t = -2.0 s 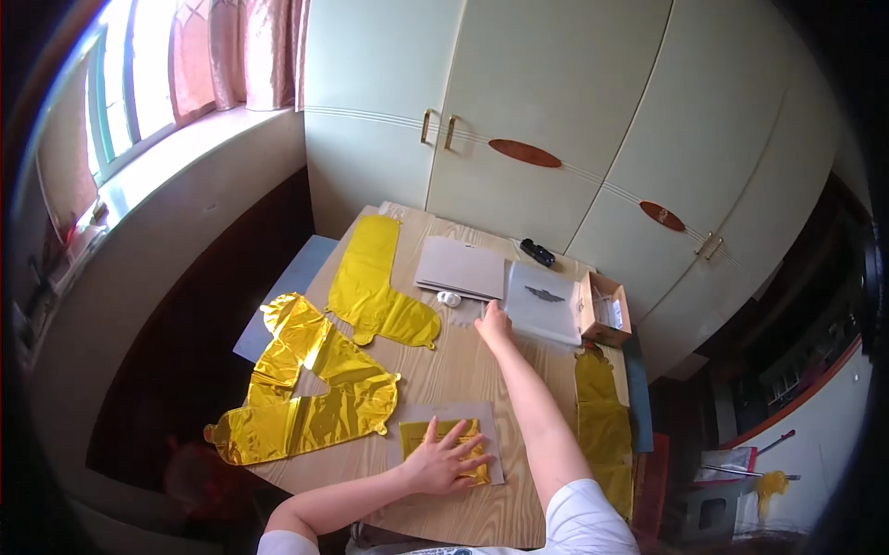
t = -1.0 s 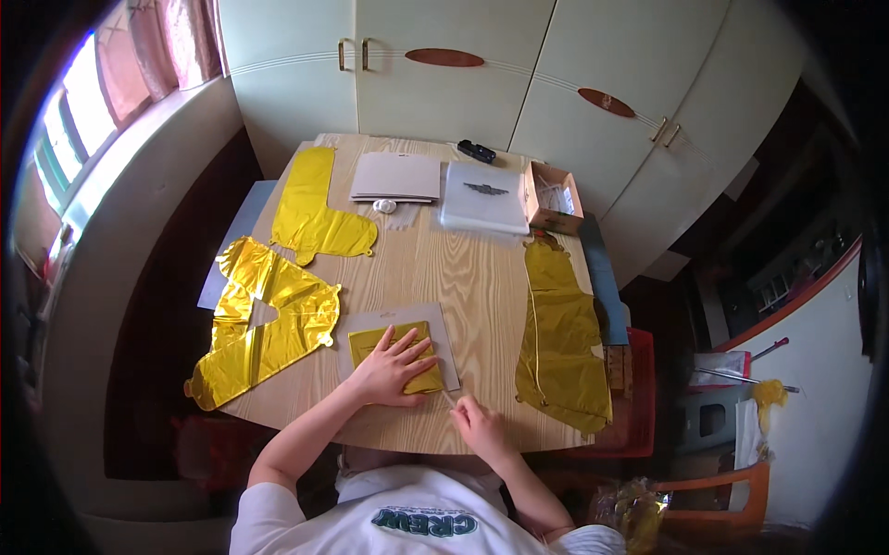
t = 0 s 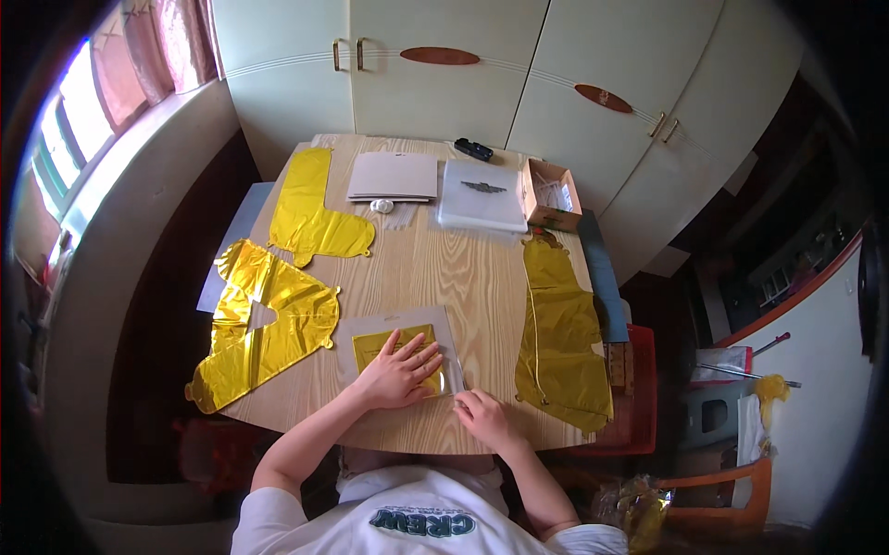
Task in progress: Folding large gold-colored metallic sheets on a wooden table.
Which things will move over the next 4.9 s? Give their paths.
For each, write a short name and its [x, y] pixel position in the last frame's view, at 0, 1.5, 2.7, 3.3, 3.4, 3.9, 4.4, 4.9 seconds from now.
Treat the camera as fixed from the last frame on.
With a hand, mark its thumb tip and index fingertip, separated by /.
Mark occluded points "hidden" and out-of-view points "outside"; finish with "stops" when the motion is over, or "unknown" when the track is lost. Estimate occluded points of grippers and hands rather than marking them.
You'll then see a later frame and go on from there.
left hand: [432, 392]/[440, 358] [427, 394]/[439, 359] [426, 414]/[442, 381] [368, 465]/[374, 435] [372, 463]/[375, 435] [384, 435]/[384, 419] [377, 433]/[378, 421] [371, 430]/[371, 423]
right hand: [455, 410]/[457, 398] [387, 435]/[389, 426] [527, 427]/[533, 418] [480, 460]/[487, 432] [479, 459]/[487, 432] [474, 448]/[478, 424] stops

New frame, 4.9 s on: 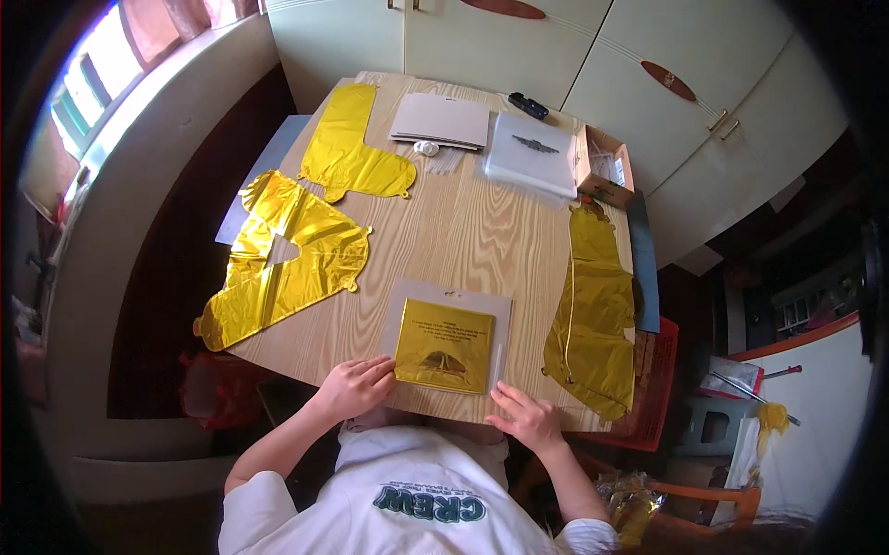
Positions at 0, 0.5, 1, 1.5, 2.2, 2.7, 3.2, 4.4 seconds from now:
clear packet with folded gold balloon and card: [446, 343] [446, 343] [440, 354] [446, 345] [444, 350] [437, 358] [437, 353] [456, 364]
left hand: [385, 384]/[386, 375] [377, 406]/[382, 391] [378, 402]/[381, 397] [378, 391]/[378, 392] [384, 388]/[379, 396] [409, 412]/[414, 387] [415, 419]/[406, 378] [386, 351]/[394, 341]
right hand: [491, 416]/[496, 394] [491, 428]/[500, 403] [500, 416]/[504, 411] [500, 403]/[503, 406] [496, 394]/[503, 403] [488, 406]/[483, 391] [489, 409]/[478, 388] [508, 371]/[516, 348]

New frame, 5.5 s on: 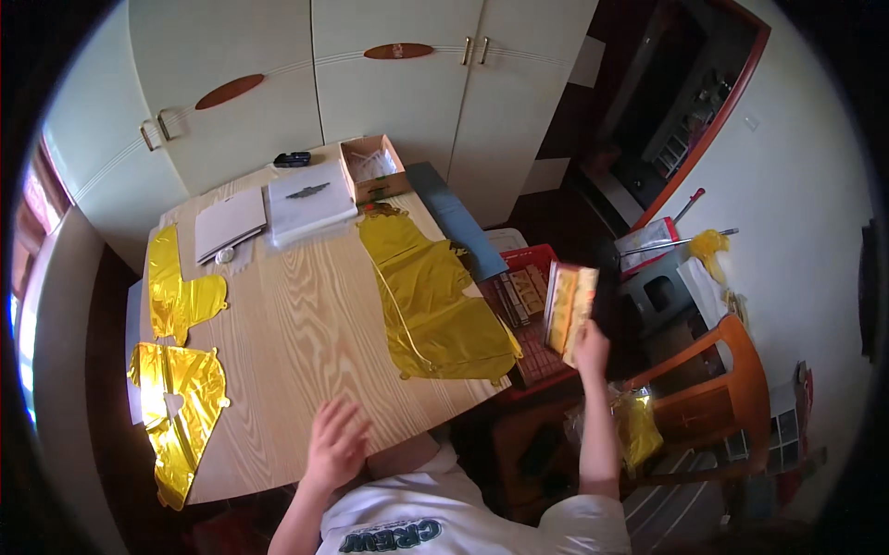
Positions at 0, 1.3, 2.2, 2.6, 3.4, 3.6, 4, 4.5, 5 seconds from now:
gold foil letter A balloon: [181, 413] [181, 413] [181, 413] [181, 413] [181, 413] [181, 413] [181, 412] [182, 411] [166, 395]
left hand: [360, 440]/[370, 425] [411, 486]/[402, 447] [285, 535]/[287, 537] [306, 521]/[306, 522] [208, 525]/[193, 527] [211, 435]/[192, 416] [225, 417]/[209, 396] [213, 417]/[202, 402] [144, 421]/[149, 420]
right hand: [581, 329]/[584, 329] [425, 455]/[430, 472] outside outside [247, 414]/[233, 385] [240, 412]/[229, 381] [235, 414]/[224, 393] [230, 415]/[216, 395] [229, 425]/[217, 403]

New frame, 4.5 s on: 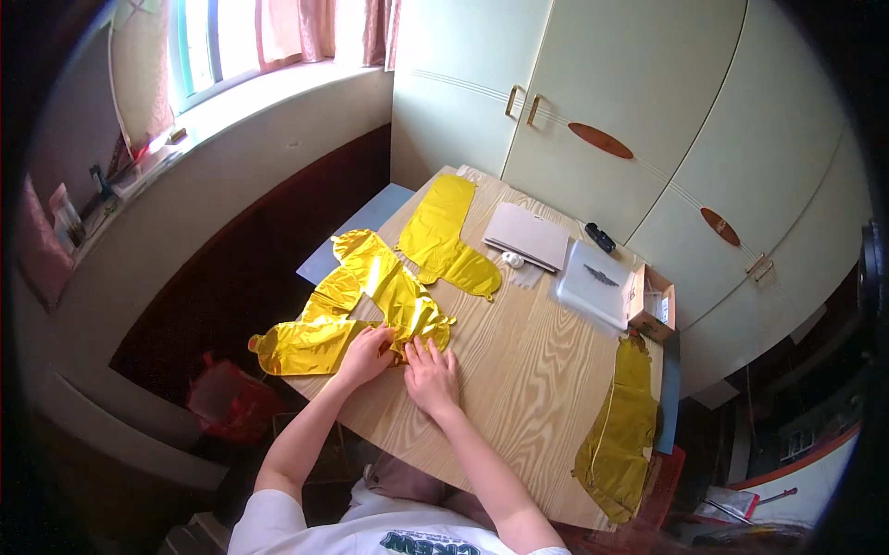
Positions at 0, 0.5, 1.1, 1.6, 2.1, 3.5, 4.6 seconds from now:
gold foil letter A balloon: [361, 316] [353, 287] [285, 255] [249, 215] [269, 214] [569, 403] [576, 395]
left hand: [389, 351]/[392, 333] [315, 283]/[319, 286] [223, 202]/[220, 208] [184, 182]/[180, 186] [261, 222]/[255, 223] [505, 317]/[499, 309] [575, 460]/[592, 441]
right hand: [407, 366]/[411, 342] [399, 372]/[404, 347] [398, 371]/[401, 345] [399, 370]/[402, 345] [399, 369]/[417, 335] [543, 484]/[549, 492] [626, 454]/[614, 455]

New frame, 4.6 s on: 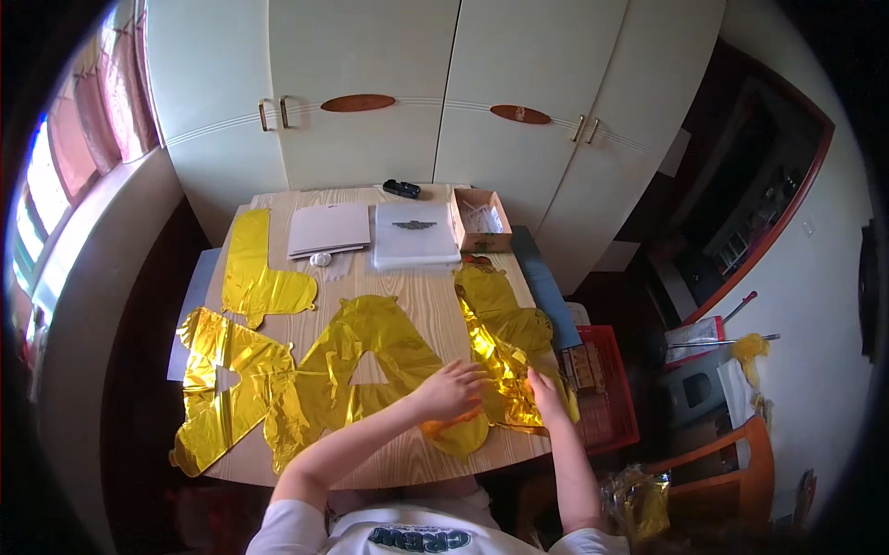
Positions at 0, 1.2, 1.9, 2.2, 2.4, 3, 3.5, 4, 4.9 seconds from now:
large gold foil balloon with orange valve: [510, 354] [527, 334] [439, 400] [414, 384] [398, 391] [394, 392] [391, 392] [386, 384] [391, 381]
left hand: [476, 405]/[483, 379] [470, 361]/[465, 337] [432, 365]/[424, 333] [384, 333]/[379, 301] [351, 331]/[343, 305] [376, 382]/[376, 347] [380, 384]/[379, 348] unknown
right hand: [529, 371]/[521, 377] [518, 349]/[515, 343] [391, 462]/[399, 451] [382, 466]/[390, 451] [371, 472]/[375, 448] [447, 433]/[448, 409] [442, 407]/[446, 377] [432, 395]/[438, 373] [436, 418]/[447, 406]

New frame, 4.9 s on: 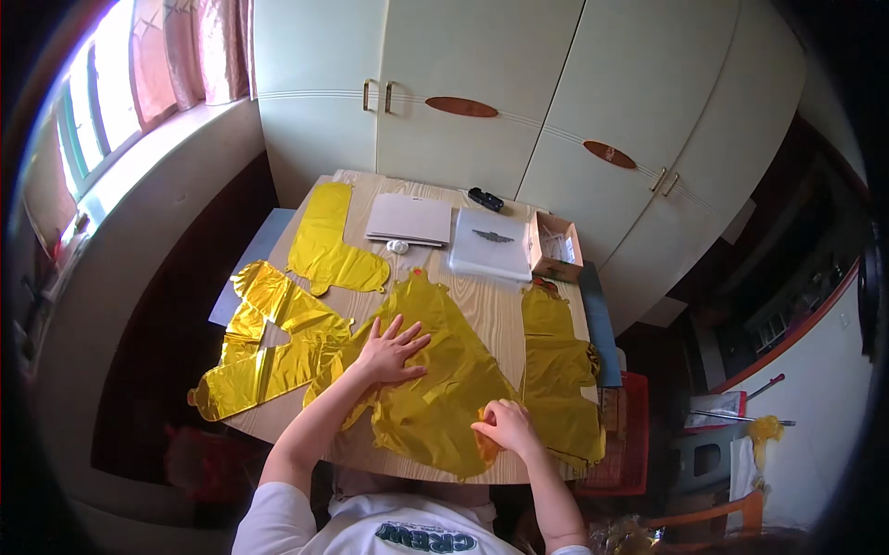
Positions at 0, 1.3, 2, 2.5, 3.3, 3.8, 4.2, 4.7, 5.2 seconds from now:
gold foil letter L balloon: [324, 250] [323, 246] [316, 236] stops
right hand: [475, 423]/[488, 414] [438, 371]/[441, 350] [378, 272]/[372, 250] [373, 270]/[366, 266] [382, 269]/[378, 267] [372, 272]/[378, 268] [375, 265]/[376, 264] [371, 263]/[372, 259] [371, 294]/[371, 281]

